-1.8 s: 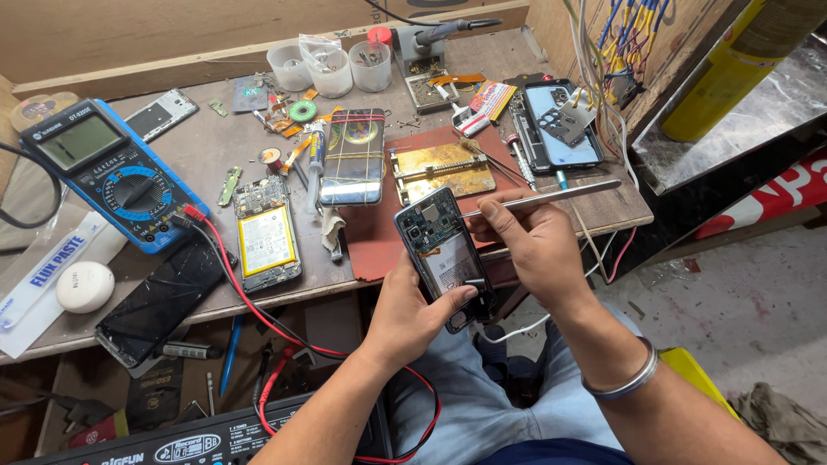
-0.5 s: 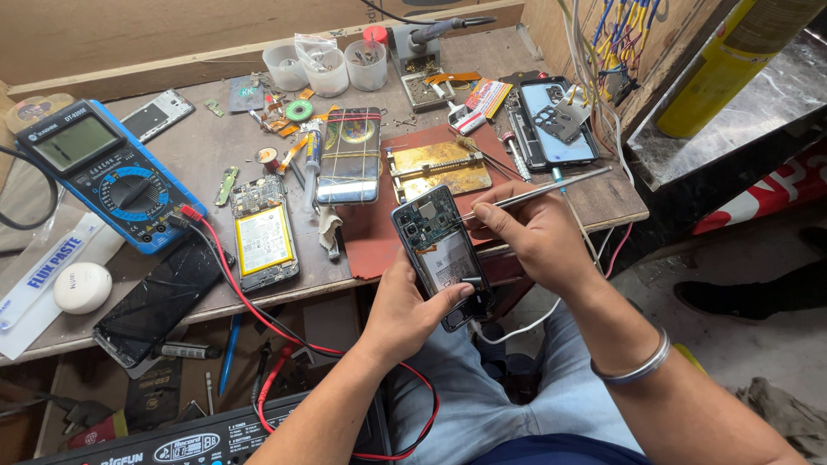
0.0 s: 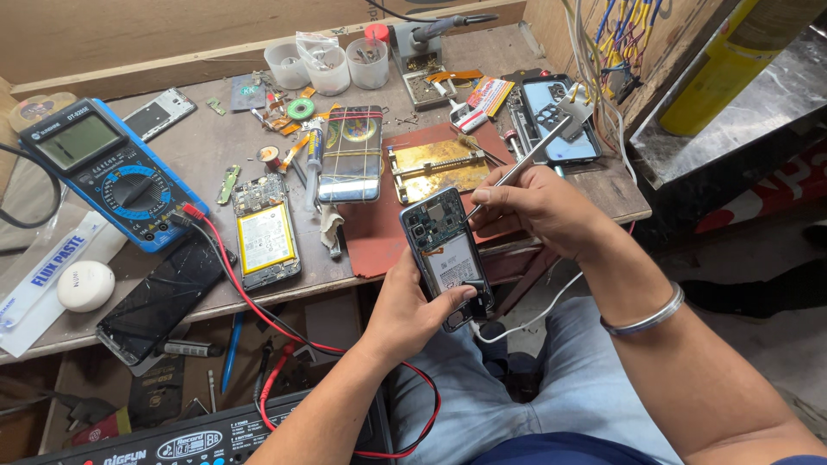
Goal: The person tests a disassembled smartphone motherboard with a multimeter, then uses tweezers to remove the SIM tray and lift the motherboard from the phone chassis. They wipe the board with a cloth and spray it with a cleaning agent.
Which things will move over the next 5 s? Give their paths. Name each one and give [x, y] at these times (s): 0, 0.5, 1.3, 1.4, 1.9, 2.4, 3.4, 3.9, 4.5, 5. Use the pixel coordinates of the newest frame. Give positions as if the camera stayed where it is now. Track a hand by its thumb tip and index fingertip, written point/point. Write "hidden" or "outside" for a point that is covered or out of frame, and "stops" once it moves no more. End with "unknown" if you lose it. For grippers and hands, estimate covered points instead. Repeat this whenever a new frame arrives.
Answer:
metal tweezers: [522, 165] [524, 157] [523, 155] [524, 154] [518, 176] [542, 214] [534, 239] [528, 250] [533, 228] [528, 228]
left hand: [471, 293]/[452, 246] [473, 294]/[453, 246] [474, 297]/[456, 246] [476, 298]/[458, 245] [476, 299]/[460, 242] [466, 286]/[445, 242] [465, 285]/[450, 236] [467, 286]/[447, 237] [469, 293]/[455, 241] [407, 242]/[457, 233]
right hand: [482, 194]/[479, 198] [479, 200]/[477, 206] [484, 198]/[476, 203] [484, 197]/[477, 204] [495, 196]/[486, 204] [519, 220]/[514, 208] [489, 238]/[481, 221] [482, 243]/[476, 224] [502, 228]/[495, 216] [499, 228]/[492, 217]

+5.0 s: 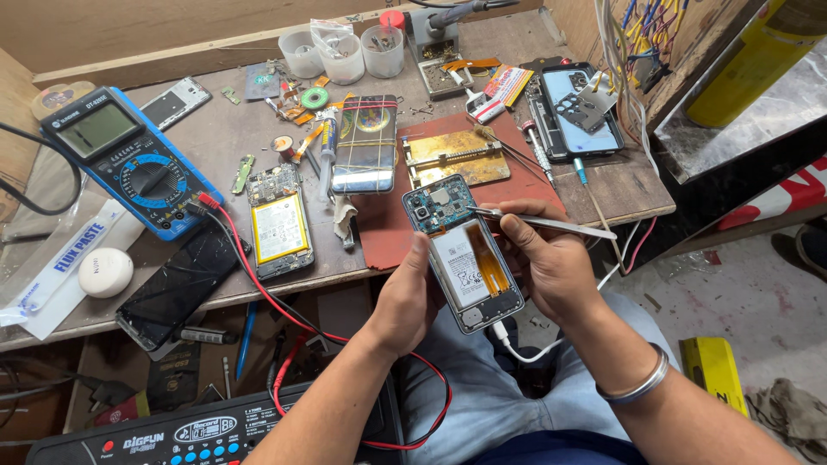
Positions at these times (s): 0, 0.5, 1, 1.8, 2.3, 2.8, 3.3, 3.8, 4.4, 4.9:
opened light blue phone chassis: [463, 254] [458, 255] [453, 256] [446, 255] [447, 255] [449, 257] [439, 263] [454, 278] [466, 283] [466, 289]
metal tweezers: [544, 222] [539, 233] [540, 226] [545, 210] [549, 211] [547, 210] [542, 219] [558, 219] [587, 194] [489, 185]
phone motherboard: [441, 205] [434, 206] [435, 207] [430, 204] [430, 205] [434, 207] [420, 213] [444, 254] [466, 266] [461, 255]
left hand: [420, 235]/[470, 226] [402, 231]/[465, 218] [410, 231]/[475, 228] [401, 231]/[468, 224] [402, 230]/[471, 225] [405, 231]/[476, 228] [390, 236]/[464, 231] [459, 284]/[483, 245] [478, 319]/[489, 241] [471, 268]/[495, 257]
right hand: [514, 222]/[507, 210] [500, 232]/[496, 218] [510, 227]/[503, 214] [524, 208]/[511, 205] [526, 211]/[516, 209] [524, 207]/[511, 210] [505, 226]/[498, 221] [538, 215]/[527, 218] [588, 166]/[557, 201] [484, 222]/[450, 192]

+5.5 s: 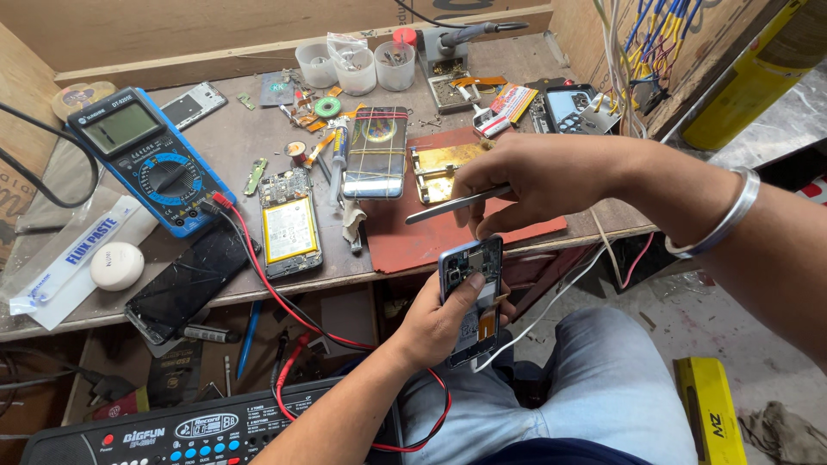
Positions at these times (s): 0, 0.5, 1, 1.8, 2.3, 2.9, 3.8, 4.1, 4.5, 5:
opened light blue phone chassis: [472, 298] [477, 306] [464, 301] [467, 296] [471, 301] [463, 296] [463, 297] [464, 298] [460, 293] [455, 288]
metal tweezers: [468, 201] [469, 212] [455, 222] [472, 193] [464, 201] [458, 212] [468, 199] [468, 206] [454, 213] [460, 190]
phone motherboard: [470, 265] [477, 275] [460, 261] [466, 260] [470, 268] [460, 255] [461, 250] [461, 251] [453, 245] [444, 236]
left hand: [477, 277]/[499, 274] [486, 289]/[502, 281] [468, 270]/[484, 268] [472, 272]/[492, 271] [480, 281]/[490, 282] [470, 266]/[488, 266] [466, 263]/[487, 274] [468, 264]/[488, 276] [460, 256]/[482, 266] [450, 245]/[478, 257]
right hand: [487, 240]/[467, 220] [490, 250]/[481, 232] [476, 238]/[470, 220] [479, 227]/[470, 211] [479, 234]/[464, 216] [472, 231]/[464, 212] [477, 227]/[468, 196] [479, 228]/[469, 196] [470, 227]/[464, 195] [466, 220]/[456, 216]

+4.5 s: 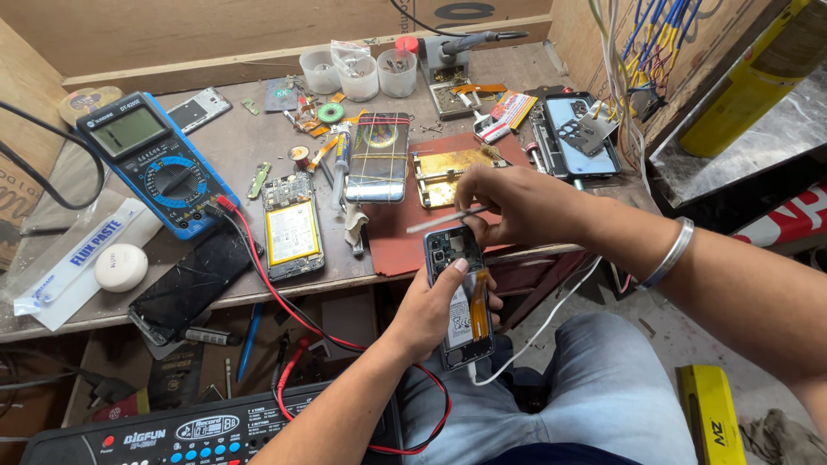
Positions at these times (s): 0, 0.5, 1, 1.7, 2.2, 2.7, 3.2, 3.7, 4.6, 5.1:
opened light blue phone chassis: [460, 297] [455, 292] [450, 287] [452, 290] [447, 285] [444, 282] [443, 283] [446, 285] [445, 285] [432, 291]
metal tweezers: [455, 217] [461, 195] [455, 179] [472, 155] [506, 168] [561, 268] [545, 292] [553, 287] [532, 287] [521, 288]
phone motherboard: [454, 249] [444, 240] [437, 235] [443, 240] [434, 234] [432, 243] [429, 244] [438, 247] [431, 238] [419, 246]
left hand: [460, 260]/[482, 270] [450, 249]/[478, 262] [443, 244]/[473, 260] [447, 249]/[476, 262] [439, 255]/[470, 237] [446, 271]/[469, 236] [449, 276]/[467, 240] [461, 277]/[481, 265] [372, 229]/[470, 231] [370, 232]/[456, 244]
right hand: [470, 231]/[465, 200] [466, 225]/[456, 220] [450, 205]/[451, 207] [461, 181]/[461, 188] [522, 158]/[494, 177] [529, 267]/[521, 251] [507, 280]/[506, 265] [504, 278]/[501, 263] [499, 282]/[498, 267] [489, 292]/[485, 269]

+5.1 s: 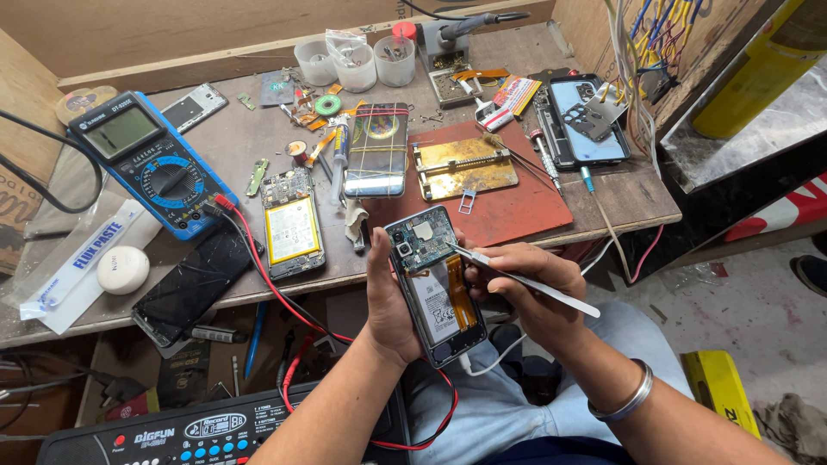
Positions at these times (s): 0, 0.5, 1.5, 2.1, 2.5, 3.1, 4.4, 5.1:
opened light blue phone chassis: [435, 285] [428, 284] [434, 285] [436, 284] [436, 274] [475, 256] [534, 165] [534, 165]
metal tweezers: [527, 280] [572, 269] [495, 215] [512, 201] [592, 140] [592, 142] [598, 187] [485, 284]
phone motherboard: [421, 240] [414, 240] [425, 243] [436, 240] [516, 147] [545, 127] [519, 192] [443, 247]
left hand: [371, 227]/[460, 236] [364, 231]/[446, 237] [386, 241]/[461, 239] [374, 231]/[470, 230] [359, 231]/[452, 210] [379, 200]/[461, 207] [465, 157]/[466, 111] [395, 221]/[453, 194]
right hand: [495, 285]/[490, 262] [573, 247]/[541, 258] [454, 237]/[452, 229] [480, 224]/[486, 229] [550, 145]/[551, 149] [565, 141]/[568, 158] [556, 191]/[555, 195] [459, 280]/[462, 263]

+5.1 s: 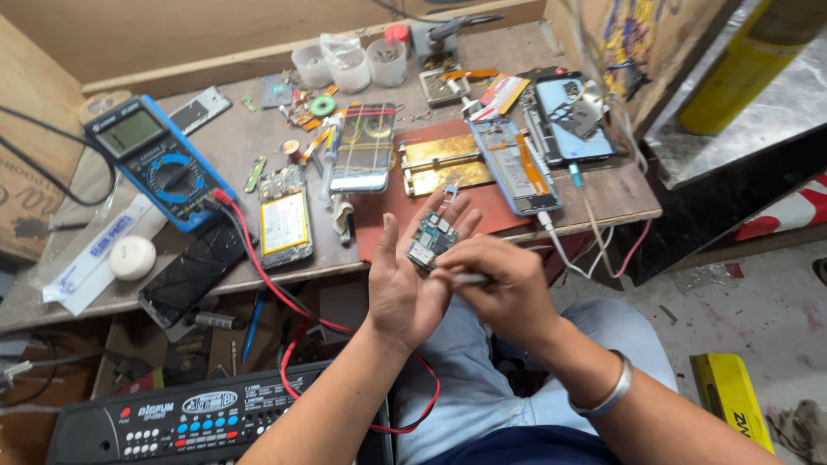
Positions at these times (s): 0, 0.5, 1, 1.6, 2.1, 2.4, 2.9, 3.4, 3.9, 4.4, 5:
metal tweezers: [470, 278] [539, 252] [529, 281] [520, 308] [519, 325] [512, 318] [518, 319] [548, 225] [515, 247] [524, 238] [514, 257]
phone motherboard: [432, 242] [439, 252] [429, 253] [424, 253] [430, 257] [422, 252] [418, 250] [416, 250] [420, 262] [431, 268] [434, 269]
left hand: [383, 216]/[443, 191] [355, 222]/[460, 199] [349, 224]/[450, 201] [344, 225]/[444, 204] [348, 224]/[443, 193] [341, 222]/[431, 194] [343, 222]/[422, 195] [355, 220]/[420, 201] [343, 230]/[433, 217] [353, 224]/[441, 221] [355, 227]/[444, 220]
right hand: [445, 274]/[448, 257] [495, 267]/[496, 235] [499, 288]/[507, 298] [519, 314]/[511, 299] [509, 329]/[506, 329] [509, 328]/[507, 325] [507, 322]/[502, 314] [575, 212]/[515, 212] [483, 224]/[475, 207] [488, 280]/[488, 231] [461, 293]/[475, 251]

